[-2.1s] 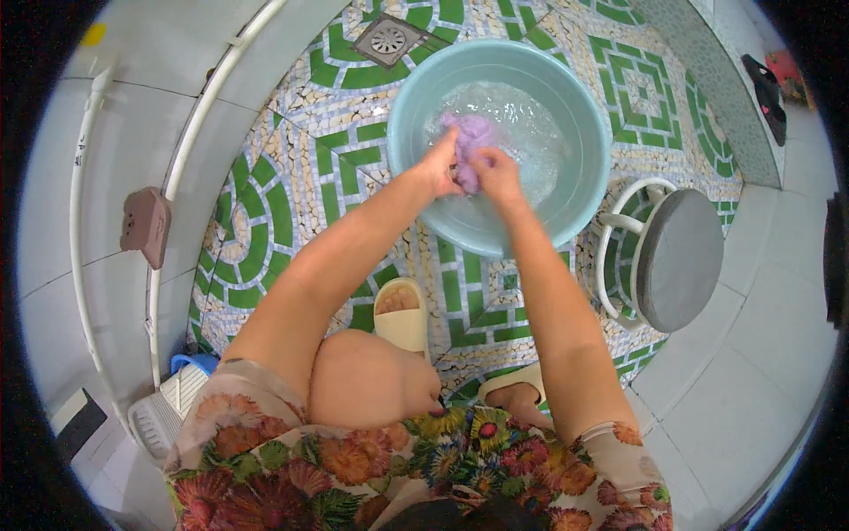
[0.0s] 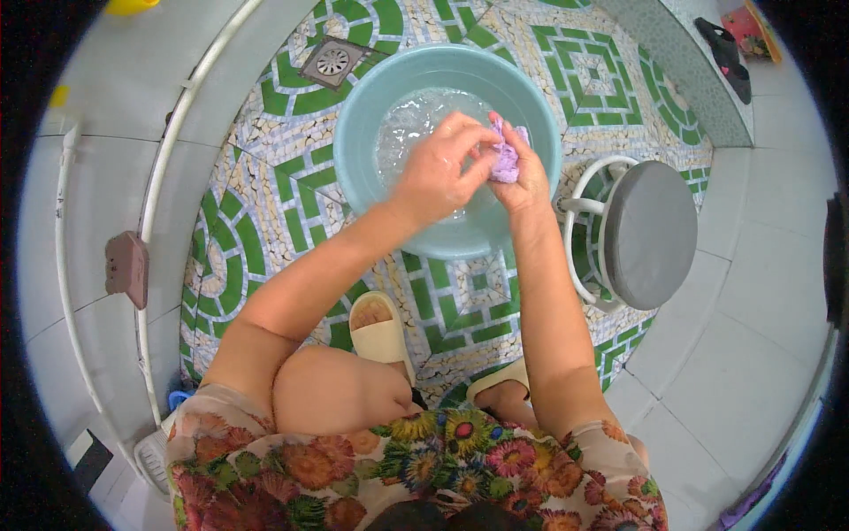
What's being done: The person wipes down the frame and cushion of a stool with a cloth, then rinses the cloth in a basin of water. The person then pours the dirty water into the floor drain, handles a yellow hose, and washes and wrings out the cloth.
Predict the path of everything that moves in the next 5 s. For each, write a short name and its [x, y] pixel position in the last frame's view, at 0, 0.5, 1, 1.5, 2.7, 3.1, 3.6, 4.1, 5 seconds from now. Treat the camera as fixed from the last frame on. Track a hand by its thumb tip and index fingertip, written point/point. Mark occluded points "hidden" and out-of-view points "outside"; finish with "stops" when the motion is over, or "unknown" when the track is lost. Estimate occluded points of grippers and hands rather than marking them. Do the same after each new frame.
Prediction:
purple cloth: [505, 154] [456, 132] [413, 161] [427, 257] [716, 220] [599, 339] [773, 175] [728, 189] [740, 173]
white stool with gray cushion: [637, 235] [637, 235] [637, 235] [647, 230] [671, 97] [643, 73] [657, 101] [642, 59] [683, 103]
left hand: [487, 164]/[497, 149] [471, 118]/[480, 112] [551, 276]/[560, 258] [627, 305]/[623, 298] [709, 73]/[694, 135] [634, 24]/[646, 104] [590, 11]/[641, 104] [612, 10]/[628, 112] [643, 46]/[658, 158]
right hand: [510, 122]/[497, 120] [453, 121]/[446, 117] [401, 160]/[406, 172] [416, 258]/[403, 261] [719, 226]/[722, 198] [617, 335]/[630, 290] [779, 173]/[776, 154] [735, 197]/[728, 185] [737, 131]/[729, 125]

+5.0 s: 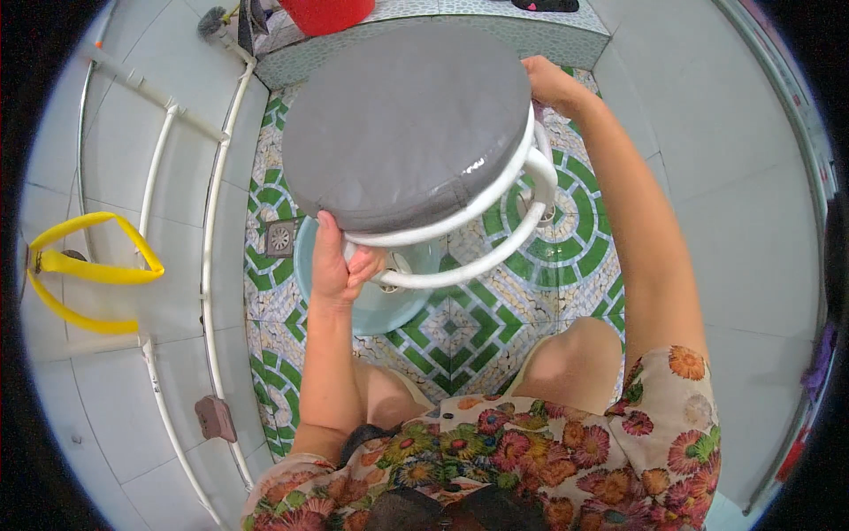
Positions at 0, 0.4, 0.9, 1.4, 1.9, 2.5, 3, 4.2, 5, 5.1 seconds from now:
purple cloth: [537, 112] [524, 112] [478, 103] [517, 144] [346, 221] [481, 32] [456, 102] [378, 235] [392, 88] [409, 107]
white stool with gray cushion: [415, 146] [375, 153] [361, 146] [358, 159] [368, 163] [379, 149] [360, 166] [386, 167] [439, 199] [441, 198]
left hand: [311, 208]/[370, 230] [302, 193]/[346, 219] [297, 192]/[342, 215] [300, 190]/[341, 214] [311, 182]/[355, 191] [306, 192]/[349, 229] [321, 188]/[366, 219] [478, 241]/[463, 225] [499, 288]/[480, 267] [498, 290]/[480, 269]
right hand: [501, 90]/[498, 89] [523, 122]/[515, 110] [480, 110]/[470, 73] [525, 127]/[522, 118] [379, 217]/[354, 189] [483, 41]/[476, 46] [469, 127]/[453, 99] [385, 206]/[373, 201] [389, 81]/[381, 79] [401, 94]/[398, 88]

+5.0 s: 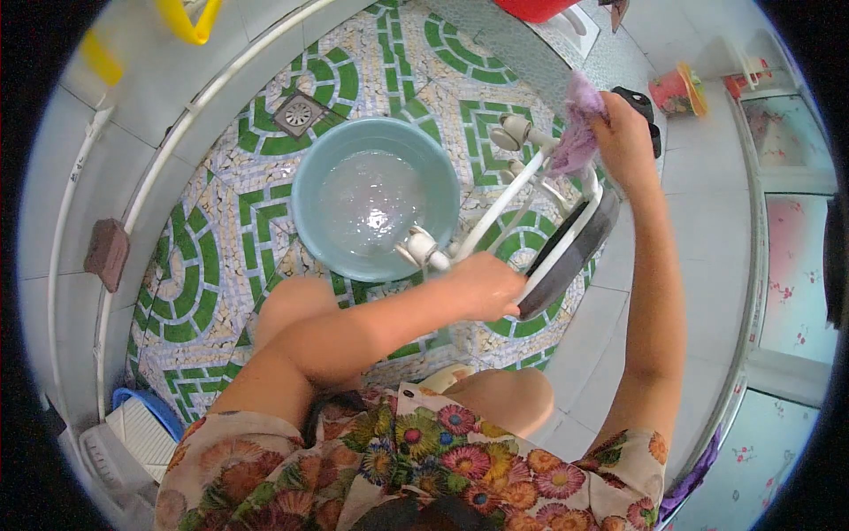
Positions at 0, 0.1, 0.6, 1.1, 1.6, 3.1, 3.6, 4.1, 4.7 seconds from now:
purple cloth: [577, 127] [563, 144] [657, 175] [663, 197] [675, 150] [632, 188] [598, 285] [597, 327] [581, 314]
white stool with gray cushion: [541, 226] [541, 226] [543, 218] [520, 138] [527, 136] [565, 171] [592, 203] [577, 256] [537, 265]
left hand: [515, 315]/[506, 289] [511, 316]/[502, 289] [505, 263]/[503, 246] [363, 104]/[403, 93] [339, 107]/[387, 87] [420, 109]/[481, 144] [525, 176]/[518, 218] [571, 276]/[560, 277] [509, 279]/[509, 264]
right hand: [582, 122]/[575, 113] [570, 133]/[567, 125] [668, 187]/[662, 174] [679, 203]/[671, 183] [676, 152]/[677, 122] [623, 186]/[625, 170] [601, 282]/[599, 268] [613, 340]/[611, 322] [605, 316]/[595, 299]

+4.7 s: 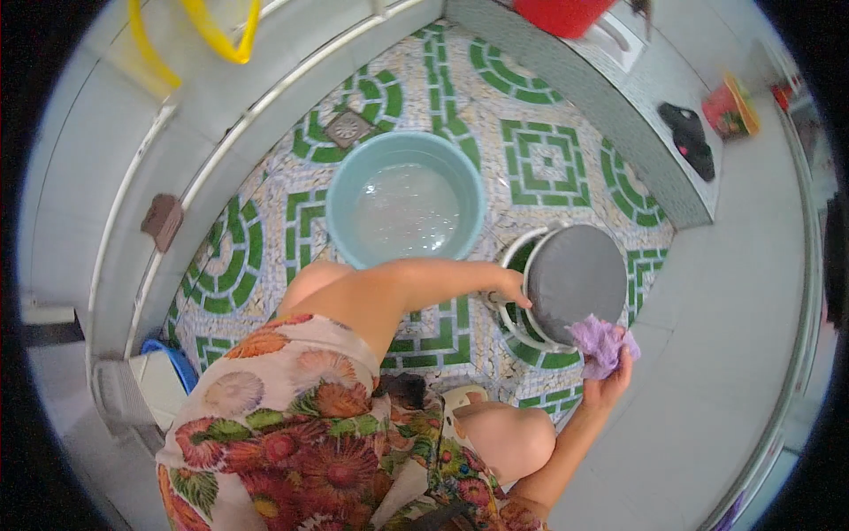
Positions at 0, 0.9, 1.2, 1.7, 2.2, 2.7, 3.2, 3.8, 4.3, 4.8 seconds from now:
purple cloth: [601, 344] [484, 293] [469, 286] [468, 271] [524, 270] [519, 283] [503, 290] [497, 278] [482, 306] [466, 333]
light blue plastic basin: [405, 207] [386, 204] [366, 203] [377, 193] [396, 203] [418, 203] [415, 192] [417, 171] [391, 197] [395, 217]
left hand: [536, 301]/[541, 287] [371, 188]/[367, 192] [356, 188]/[353, 190] [356, 170]/[359, 174] [375, 203]/[380, 215] [347, 152]/[350, 147] [380, 148]/[382, 165] [374, 164]/[371, 162] [374, 161]/[373, 172] [350, 137]/[352, 138]
right hand: [628, 349]/[620, 329] [481, 262]/[486, 258] [469, 261]/[472, 256] [473, 245]/[475, 242] [522, 243]/[528, 242] [521, 255]/[523, 253] [506, 263]/[508, 260] [495, 259]/[504, 257] [479, 283]/[485, 272] [468, 307]/[479, 296]

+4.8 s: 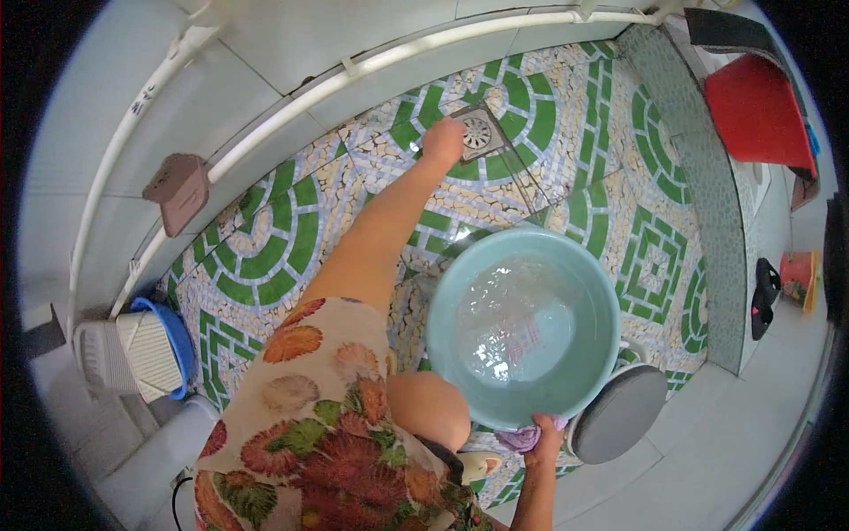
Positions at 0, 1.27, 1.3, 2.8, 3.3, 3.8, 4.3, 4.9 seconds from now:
purple cloth: [524, 437] [640, 332] [644, 319] [709, 177] [721, 162] [713, 168] [673, 198] [633, 294]
light blue plastic basin: [523, 329] [565, 226] [564, 217] [593, 114] [599, 95] [594, 89] [562, 81] [614, 164]
round metal drain cover: [475, 133] [379, 216] [375, 225] [394, 266] [397, 269] [406, 281] [420, 294] [423, 317]
left hand: [463, 138]/[464, 138] [386, 224]/[380, 221] [382, 231]/[377, 228] [404, 279]/[397, 272] [406, 281]/[399, 275] [414, 289]/[407, 283] [426, 303]/[418, 297] [423, 319]/[419, 313]
right hand: [537, 417]/[547, 401] [652, 301]/[654, 296] [653, 287]/[654, 284] [701, 130]/[700, 128] [711, 108]/[710, 106] [708, 112]/[711, 112] [661, 185]/[670, 176] [662, 267]/[672, 263]

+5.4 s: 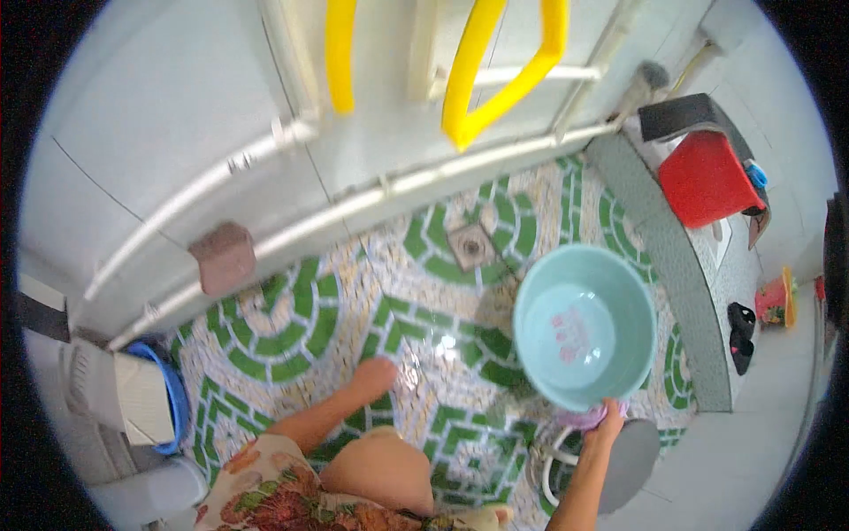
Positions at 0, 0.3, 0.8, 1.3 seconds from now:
purple cloth: [586, 417] [533, 409] [550, 362] [489, 348]
light blue plastic basin: [585, 328] [495, 335] [475, 333] [483, 336]
round metal drain cover: [409, 370] [420, 289] hidden hidden
yellow hose: [467, 69] [467, 69] [388, 9] outside
left hand: [385, 378]/[383, 376] [413, 314]/[410, 305] outside unknown
right hand: [605, 395]/[609, 387] [545, 387]/[548, 380] [539, 362]/[551, 361] [508, 345]/[509, 342]

